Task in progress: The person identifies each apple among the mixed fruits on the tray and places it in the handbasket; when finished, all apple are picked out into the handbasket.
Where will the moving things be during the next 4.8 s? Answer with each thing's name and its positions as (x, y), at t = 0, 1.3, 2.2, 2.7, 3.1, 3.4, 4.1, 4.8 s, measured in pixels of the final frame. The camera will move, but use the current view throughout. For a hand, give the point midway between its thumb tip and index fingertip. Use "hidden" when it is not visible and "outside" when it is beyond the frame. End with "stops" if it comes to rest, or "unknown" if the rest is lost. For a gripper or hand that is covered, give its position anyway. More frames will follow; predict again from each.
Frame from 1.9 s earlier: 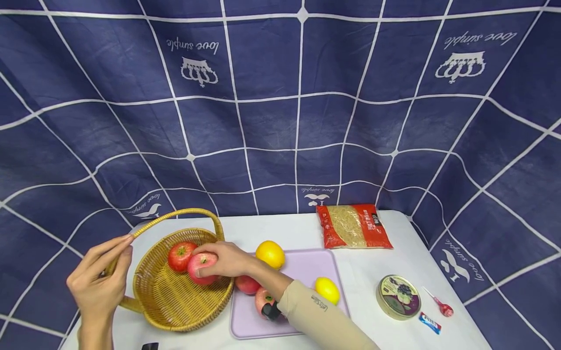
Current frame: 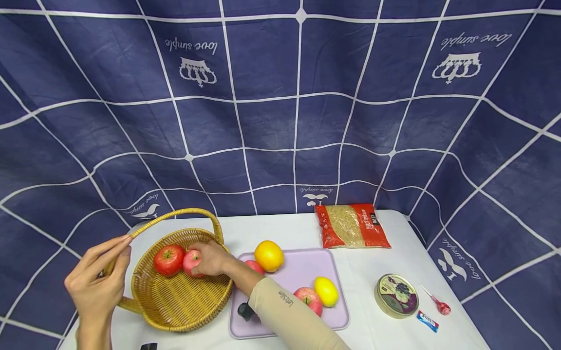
pink apple: (195, 262) (194, 259) (192, 253) stops
right hand: (182, 264) (186, 258) (185, 252) (186, 252) (188, 259) (194, 267) (242, 285) (289, 297)

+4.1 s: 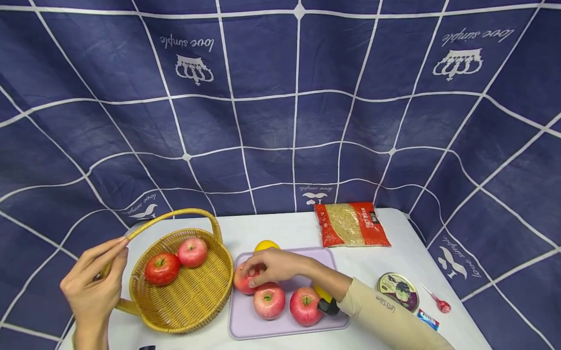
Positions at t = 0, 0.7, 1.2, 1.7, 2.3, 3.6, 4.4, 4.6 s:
right hand: (241, 286) (289, 298) (299, 313) (295, 321) (294, 324) (292, 321) stops

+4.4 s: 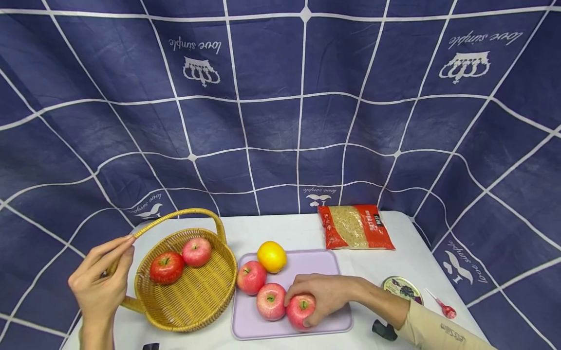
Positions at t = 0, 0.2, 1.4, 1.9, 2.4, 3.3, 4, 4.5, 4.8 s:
pinkish-red apple: (302, 311) (301, 313) (297, 312) (293, 310) (285, 307) (265, 296) (255, 292) (245, 289) (239, 288)
right hand: (292, 322) (290, 324) (286, 323) (283, 319) (274, 317) (252, 304) (241, 299) (231, 296) (225, 294)

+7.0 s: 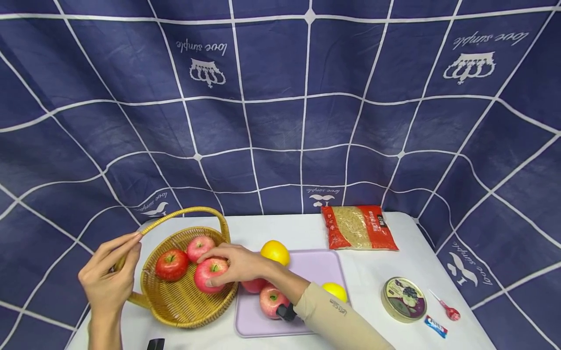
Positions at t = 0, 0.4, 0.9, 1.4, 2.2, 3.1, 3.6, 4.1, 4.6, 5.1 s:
pinkish-red apple: (212, 275) (203, 275) (198, 284) (199, 286) (191, 287) (184, 291) (174, 294) stops
right hand: (196, 277) (187, 277) (181, 287) (181, 290) (180, 285) (176, 288) (169, 290) (168, 289) (169, 288) (175, 282)

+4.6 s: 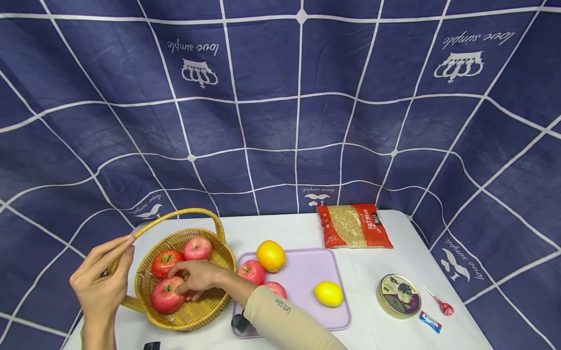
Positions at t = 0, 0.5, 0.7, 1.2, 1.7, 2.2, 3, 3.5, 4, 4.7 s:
pale pink apple: (273, 293) (273, 293) (273, 293) (273, 293) (273, 293) (273, 293) (269, 297) (272, 297) (271, 299) (272, 304)
right hand: (164, 291) (169, 285) (173, 283) (197, 275) (226, 276) (254, 290) (261, 303) (261, 306) (261, 308) (263, 312)

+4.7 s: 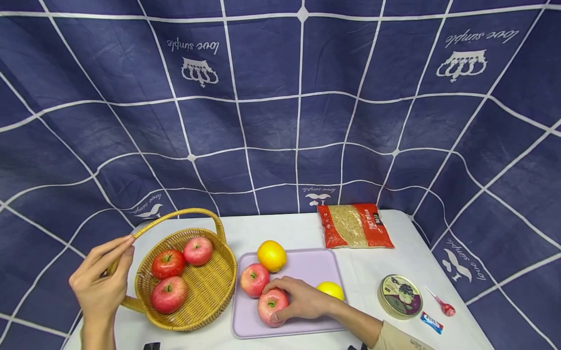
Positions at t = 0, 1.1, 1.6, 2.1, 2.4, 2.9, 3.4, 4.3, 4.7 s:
pale pink apple: (273, 307) (274, 310) (276, 315) (277, 316) (278, 316) (275, 314) (273, 312) (264, 306) (254, 302)
right hand: (264, 313) (264, 315) (264, 322) (265, 323) (265, 323) (264, 321) (261, 318) (251, 309) (243, 306)

